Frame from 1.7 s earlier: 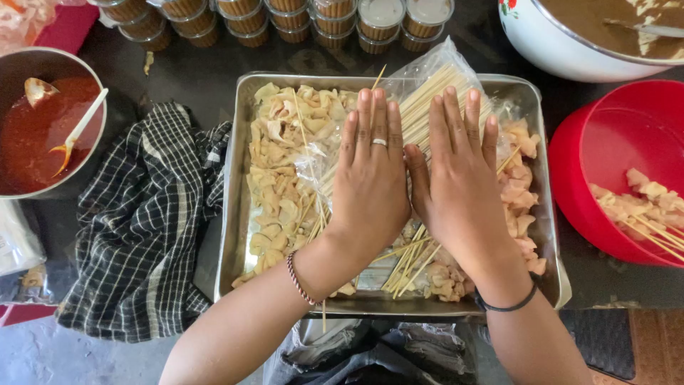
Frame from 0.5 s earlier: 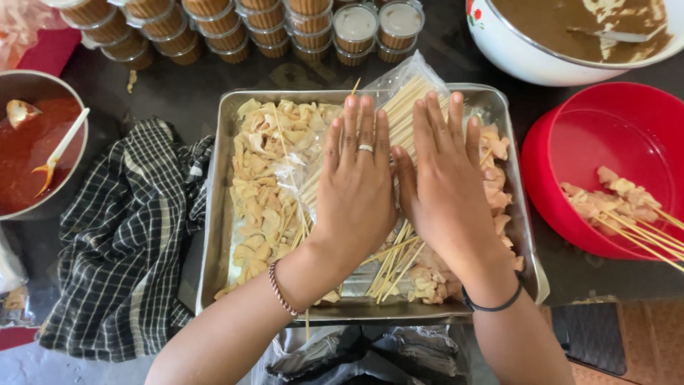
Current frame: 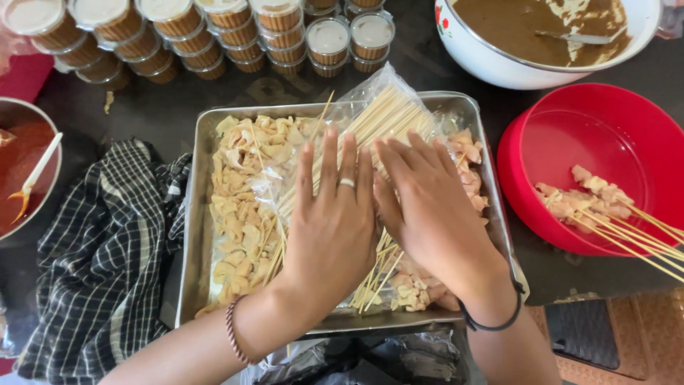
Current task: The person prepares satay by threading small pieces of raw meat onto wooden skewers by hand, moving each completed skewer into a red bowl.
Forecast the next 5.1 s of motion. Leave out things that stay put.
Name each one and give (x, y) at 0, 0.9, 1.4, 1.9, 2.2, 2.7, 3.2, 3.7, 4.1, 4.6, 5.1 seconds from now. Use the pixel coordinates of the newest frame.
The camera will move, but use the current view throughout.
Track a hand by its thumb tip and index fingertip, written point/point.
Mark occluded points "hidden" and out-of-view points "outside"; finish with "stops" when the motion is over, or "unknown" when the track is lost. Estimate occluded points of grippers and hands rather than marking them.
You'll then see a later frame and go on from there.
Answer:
wooden skewer loaded with meat and skin: hidden (430, 233) (415, 156) (395, 159) (381, 159) (388, 167) (390, 174) (391, 180) (391, 182) (393, 190) (390, 197)
small pale scrap of chicken skin: hidden hidden hidden (319, 310) (327, 311) (363, 263) (415, 288) hidden hidden hidden hidden
left hand: (361, 204)/(360, 146) (350, 278)/(362, 254) (346, 198)/(358, 186) (329, 210)/(346, 205) (326, 205)/(345, 209) (329, 209)/(348, 214) (330, 213)/(349, 216) (332, 215)/(351, 218) (330, 218)/(349, 218) (332, 221)/(348, 226) (330, 228)/(344, 228)
right hand: (376, 182)/(380, 143) (474, 216)/(480, 184) (358, 295)/(347, 284) (337, 318)/(334, 304) (342, 315)/(329, 307) (396, 276)/(381, 263) (420, 294)/(427, 259) (423, 299)/(428, 288) (458, 271)/(463, 263) (412, 285)/(410, 272) (393, 282)/(401, 254)

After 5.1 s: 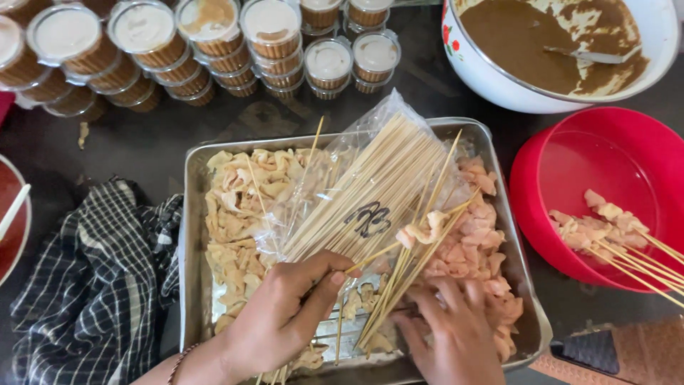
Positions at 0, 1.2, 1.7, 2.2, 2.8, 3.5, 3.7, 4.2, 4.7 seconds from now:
wooden skewer loaded with meat and skin: (402, 242) (413, 278) (421, 290) (425, 288) (433, 292) (442, 312) (441, 314) (441, 300) (442, 305)
pointed pink chicken piece: hidden (505, 273) (523, 264) (526, 267) (517, 262) (527, 285) (524, 285) (511, 271) (513, 271)
left hand: (338, 280)/(353, 275) (342, 301)/(355, 298) (342, 304)/(360, 302) (339, 305)/(360, 301) (354, 322)/(366, 321) (364, 334)/(370, 336) (369, 342)/(376, 343) (365, 334)/(371, 339) (366, 338)/(369, 339)
right hand: (402, 320)/(409, 290) (550, 293)/(504, 281) (534, 277)/(510, 264) (524, 280)/(509, 264) (544, 304)/(496, 262) (534, 295)/(498, 297) (527, 290)/(488, 296) (485, 305)/(446, 271) (486, 305)/(439, 303)

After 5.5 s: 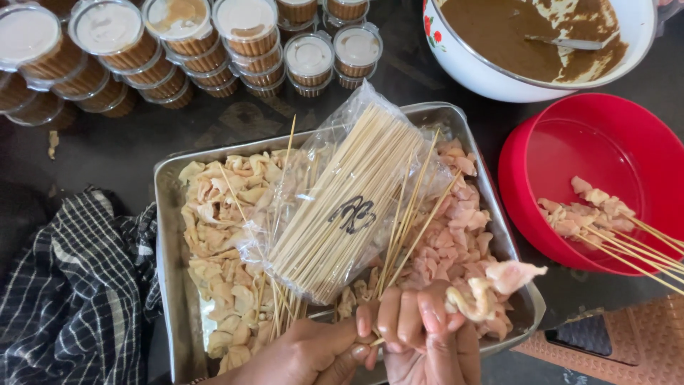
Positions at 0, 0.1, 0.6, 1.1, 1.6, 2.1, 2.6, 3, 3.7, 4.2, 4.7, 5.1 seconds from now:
wooden skewer loaded with meat and skin: (438, 312) (442, 318) (442, 309) (438, 295) (439, 312) (439, 311) (442, 325) (442, 326) (438, 322) (438, 315) (421, 302) outside
pointed pink chicken piece: (513, 275) (519, 282) (522, 273) (504, 265) (498, 280) (503, 275) (507, 296) (511, 294) (508, 287) (496, 276) (480, 255) outside
left hand: (365, 357)/(374, 345) (364, 364)/(375, 349) (368, 349)/(375, 343) (362, 339)/(364, 336) (366, 351)/(368, 352) (362, 347)/(359, 366) (363, 359)/(359, 375) (359, 355)/(357, 374) (366, 354)/(360, 376) (360, 350)/(352, 377) (354, 350)/(358, 365) (329, 293)/(319, 256)
right hand: (433, 311)/(437, 323) (443, 312)/(435, 327) (506, 307)/(430, 275) (543, 300)/(488, 239) (515, 281)/(480, 296) (542, 294)/(506, 259) (538, 297)/(513, 289) (562, 308)/(515, 277) (540, 303)/(484, 276) (500, 302)/(446, 274) (388, 322)/(364, 275) outside

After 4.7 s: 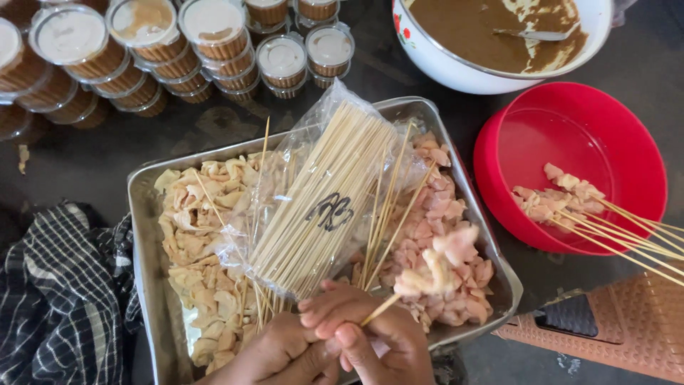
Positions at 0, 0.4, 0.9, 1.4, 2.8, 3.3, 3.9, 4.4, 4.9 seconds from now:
wooden skewer loaded with meat and skin: (402, 293) outside (603, 209) stops
thin wooden skewer: hidden hidden hidden hidden (406, 293) (411, 305) (414, 311) stops
pointed pink chicken piece: (457, 243) outside (548, 174) stops
small pink chicken chunk: hidden hidden hidden hidden hidden (470, 269) (485, 286) (472, 289) (466, 291)
left hand: (339, 345)/(345, 360) (313, 291)/(301, 255) (278, 295)/(327, 271) (303, 295)/(313, 267) (348, 328)/(351, 321) (359, 341)/(355, 342) (360, 341)/(348, 350) (357, 350)/(349, 354) (366, 348)/(353, 356)
right hand: (368, 314)/(345, 271) (661, 210)/(650, 202) (559, 227)/(556, 211) (393, 309)/(374, 284) (437, 268)/(439, 257) (487, 279)/(475, 248) (494, 289)/(490, 274) (473, 295)/(475, 276) (508, 285)/(464, 307)

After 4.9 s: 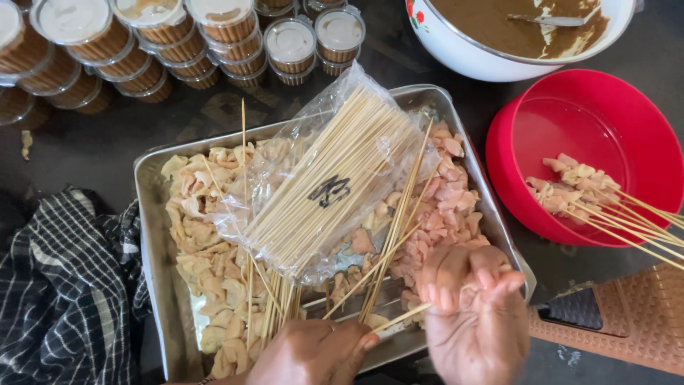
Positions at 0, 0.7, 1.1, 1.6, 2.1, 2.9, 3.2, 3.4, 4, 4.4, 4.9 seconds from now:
thin wooden skewer: (425, 306) (414, 310) (415, 298) (357, 218) (368, 220) (370, 222) (374, 225) (373, 227) (375, 228) (415, 289) (419, 293)
small pink chicken chunk: (478, 282) (458, 285) (421, 294) (352, 224) (369, 218) (371, 222) (374, 224) (373, 226) (374, 228) (415, 288) (420, 293)
flat pale piece of chicken skin: hidden hidden hidden hidden hidden hidden hidden hidden (401, 287) (514, 248) (486, 262)
left hand: (371, 340)/(357, 347) (372, 342)/(347, 356) (372, 342)/(352, 348) (314, 283)/(329, 265) (323, 275)/(325, 255) (324, 276)/(331, 252) (326, 281)/(331, 256) (322, 281)/(329, 260) (327, 280)/(334, 264) (352, 320)/(365, 306) (355, 321)/(368, 314)
right hand: (522, 276)/(475, 298) (504, 276)/(465, 281) (450, 290)/(414, 315) (365, 283)/(359, 265) (302, 356)/(297, 330) (334, 309)/(330, 282) (333, 301)/(330, 278) (331, 324)/(333, 308) (423, 288)/(417, 249) (534, 258)/(537, 250) (488, 269)/(492, 259)

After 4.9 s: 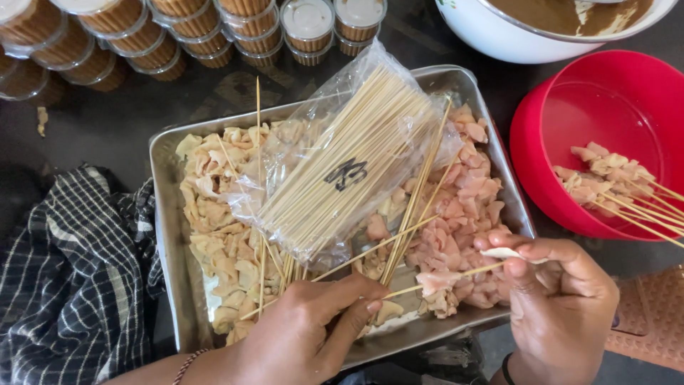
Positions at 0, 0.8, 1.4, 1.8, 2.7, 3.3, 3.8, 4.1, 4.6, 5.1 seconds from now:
thin wooden skewer: (436, 282) (438, 284) (435, 282) (438, 284) (445, 295) (442, 293) stops
small pink chicken chunk: (437, 282) (438, 284) (436, 282) (439, 284) (444, 296) (442, 294) stops
flat pale piece of chicken skin: (509, 253) (506, 246) (491, 225) (488, 229) (514, 275) (510, 274) (521, 270) (519, 267) (517, 272) (508, 267)
left hand: (370, 308)/(383, 302) (374, 308)/(383, 306) (376, 307)/(381, 306) (376, 312)/(382, 307) (373, 322)/(388, 315) stops
right hand: (510, 260)/(515, 250) (515, 256)/(528, 245) (493, 236)/(495, 225) (495, 240)/(495, 223) (524, 284)/(542, 292) (516, 282)/(537, 289) (527, 273)/(543, 281) (526, 275)/(548, 280) (523, 275)/(547, 286) (506, 277)/(526, 291)

